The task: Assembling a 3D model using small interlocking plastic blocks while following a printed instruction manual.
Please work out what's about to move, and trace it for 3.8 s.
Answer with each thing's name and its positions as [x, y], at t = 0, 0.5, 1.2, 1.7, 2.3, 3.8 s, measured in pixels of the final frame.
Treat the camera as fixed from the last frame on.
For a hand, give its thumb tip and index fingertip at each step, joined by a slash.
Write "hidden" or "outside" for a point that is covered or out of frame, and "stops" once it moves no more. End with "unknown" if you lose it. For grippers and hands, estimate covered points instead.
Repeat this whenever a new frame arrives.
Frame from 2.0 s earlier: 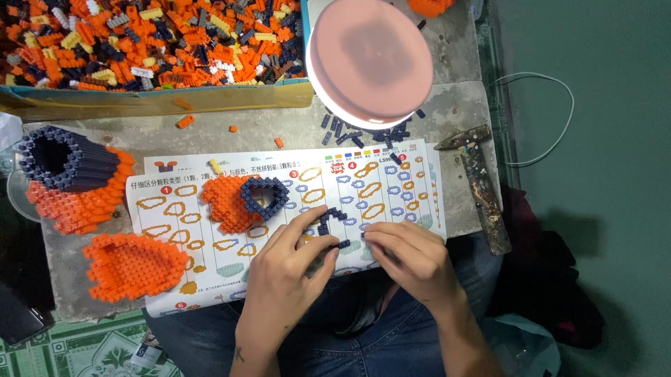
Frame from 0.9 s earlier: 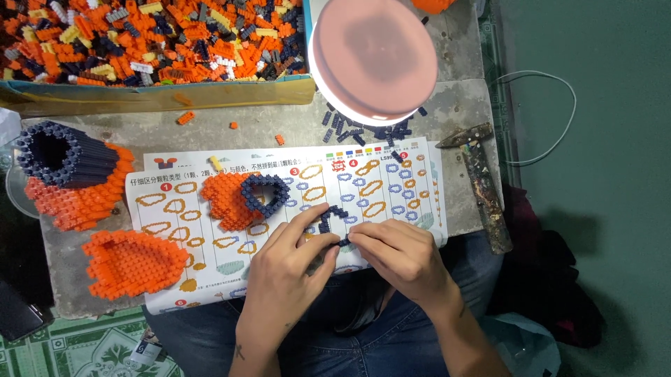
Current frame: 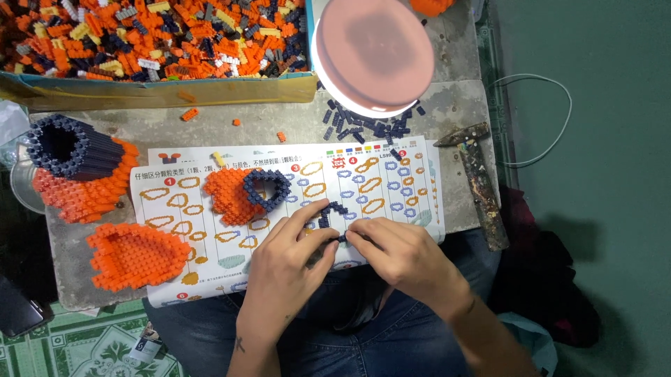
navy block ring assembly: [331, 219] [330, 220] [333, 221] [332, 222] [339, 228] [347, 226]
left hand: [332, 248]/[333, 236] [331, 249]/[332, 237] [330, 250]/[332, 238] [330, 249]/[330, 238] [339, 250]/[338, 211] [347, 256]/[341, 208]
right hand: [359, 244]/[349, 233] [360, 246]/[349, 238] [359, 247]/[350, 239] [360, 250]/[347, 237] [371, 254]/[367, 243] [359, 252]/[356, 238]

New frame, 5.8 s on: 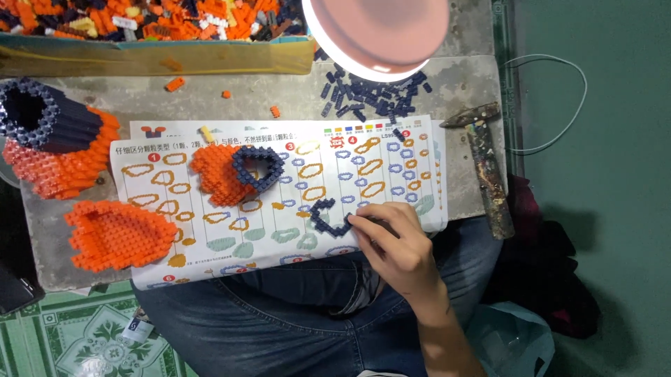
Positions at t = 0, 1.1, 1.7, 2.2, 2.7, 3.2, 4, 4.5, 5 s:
navy block ring assembly: [330, 218] [330, 218] [330, 218] [335, 221] [335, 222] [334, 222] [335, 223] [338, 225] [344, 232]
small navy block: hidden hidden hidden hidden hidden hidden [376, 156] [384, 199] [387, 199]
right hand: [355, 224]/[346, 219] [358, 225]/[358, 224] [357, 226]/[356, 221] [358, 236]/[356, 220] [373, 123]/[369, 113] [361, 89]/[356, 66] [378, 164]/[375, 153] [387, 210]/[389, 195] [389, 211]/[390, 195]

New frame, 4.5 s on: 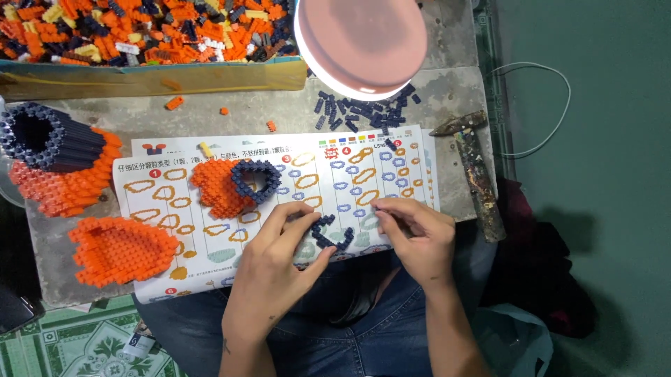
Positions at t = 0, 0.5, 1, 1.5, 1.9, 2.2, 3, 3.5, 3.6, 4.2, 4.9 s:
navy block ring assembly: [331, 234] [337, 241] [340, 243] [341, 250] [342, 249] [341, 248] [338, 251] [335, 247] [336, 245] [333, 244] [331, 246]
small navy block: [374, 207] [377, 207] [353, 241] hidden hidden hidden hidden hidden hidden hidden hidden
small navy block: hidden hidden hidden hidden hidden hidden [349, 112] [355, 124] [359, 126] [345, 236] hidden
left hand: [327, 253]/[317, 218] [329, 233]/[326, 220] [343, 252]/[342, 229] [341, 256]/[341, 233] [342, 257]/[342, 234] [341, 259]/[341, 233] [337, 254]/[339, 240] [337, 245]/[336, 232] [337, 247]/[335, 229] [335, 252]/[334, 231] [336, 251]/[338, 233]
right hand: [378, 218]/[379, 203] [380, 219]/[380, 203] [357, 250]/[358, 236] [352, 254]/[353, 239] [354, 255]/[353, 240] [352, 255]/[352, 238] [350, 119]/[354, 111] [357, 134]/[355, 112] [362, 137]/[358, 118] [346, 252]/[348, 233] [347, 250]/[345, 236]

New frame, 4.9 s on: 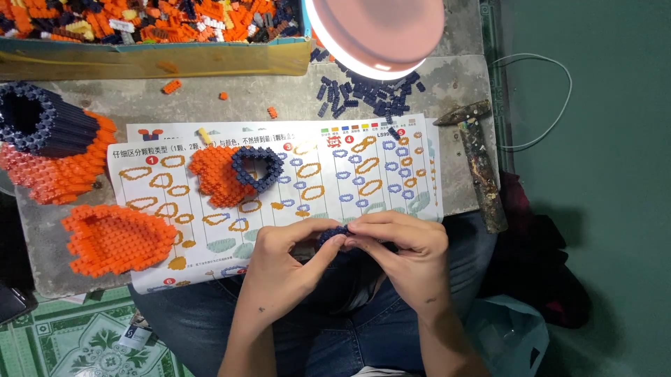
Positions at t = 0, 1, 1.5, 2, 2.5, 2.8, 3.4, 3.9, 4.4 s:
navy block ring assembly: [334, 238] [335, 240] [337, 238] [333, 239] [332, 223] [325, 208] [324, 207] [324, 212] [328, 224]
left hand: [341, 243]/[343, 225] [340, 245]/[340, 228] [338, 249]/[341, 227] [338, 246]/[339, 226] [337, 223]/[332, 196] [317, 219]/[318, 192] [333, 226]/[333, 193] [333, 220]/[327, 184] [327, 225]/[326, 208]
right hand: [351, 243]/[350, 228] [353, 247]/[349, 231] [355, 245]/[350, 228] [352, 245]/[349, 228] [372, 226]/[369, 208] [355, 234]/[357, 213] [350, 232]/[346, 213] [379, 187]/[372, 170] [365, 91]/[362, 71]

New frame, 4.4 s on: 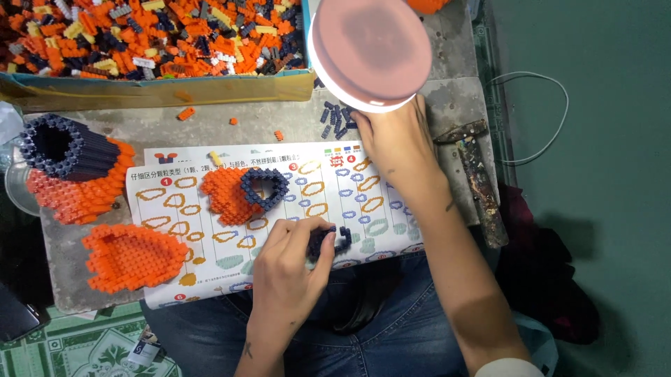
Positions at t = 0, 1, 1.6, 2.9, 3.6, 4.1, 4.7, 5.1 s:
navy block ring assembly: [329, 241] [352, 250] [361, 244] stops
small navy block: hidden [379, 240] [364, 252] hidden hidden hidden hidden hidden
left hand: [328, 242]/[327, 226] [339, 258]/[343, 228] [351, 265]/[350, 242] [354, 265]/[352, 247] [352, 262]/[352, 240] [345, 259]/[347, 238] [347, 262]/[349, 244] [348, 261]/[352, 241]
right hand: [361, 117]/[358, 100] [375, 254]/[382, 239] [367, 268]/[371, 248] [366, 263]/[368, 248] [362, 264]/[366, 251] stops

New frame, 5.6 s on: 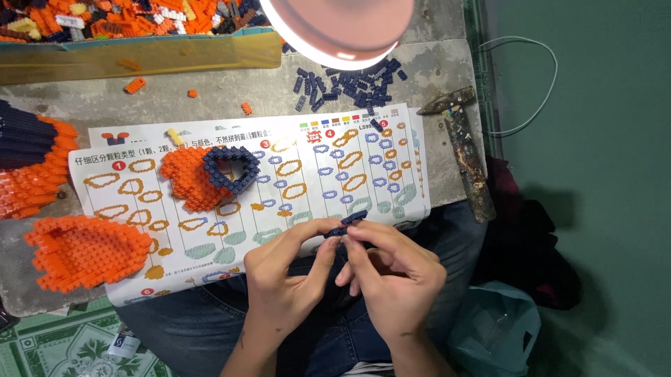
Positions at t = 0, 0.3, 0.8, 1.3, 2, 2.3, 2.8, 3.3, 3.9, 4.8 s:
navy block ring assembly: [346, 225] [348, 224] [349, 225] [351, 227] [354, 243] [360, 253] [358, 269] [362, 255] [342, 245] [331, 227]
small navy block: hidden hidden hidden hidden [417, 255] [415, 255] [406, 240] [397, 227] [368, 238] [387, 238]
left hand: [336, 244]/[332, 223] [337, 244]/[336, 222] [337, 248]/[337, 223] [339, 249]/[340, 226] [336, 247]/[334, 220] [340, 253]/[340, 229] [342, 258]/[343, 240] [347, 254]/[350, 228] [354, 252]/[347, 215] [339, 252]/[333, 217]
right hand: [347, 246]/[350, 232] [347, 245]/[353, 232] [347, 246]/[354, 236] [351, 245]/[356, 235] [415, 261]/[422, 247] [410, 258]/[421, 250] [377, 248]/[375, 236] [393, 237]/[401, 226] [370, 250]/[382, 240] [381, 250]/[396, 237]

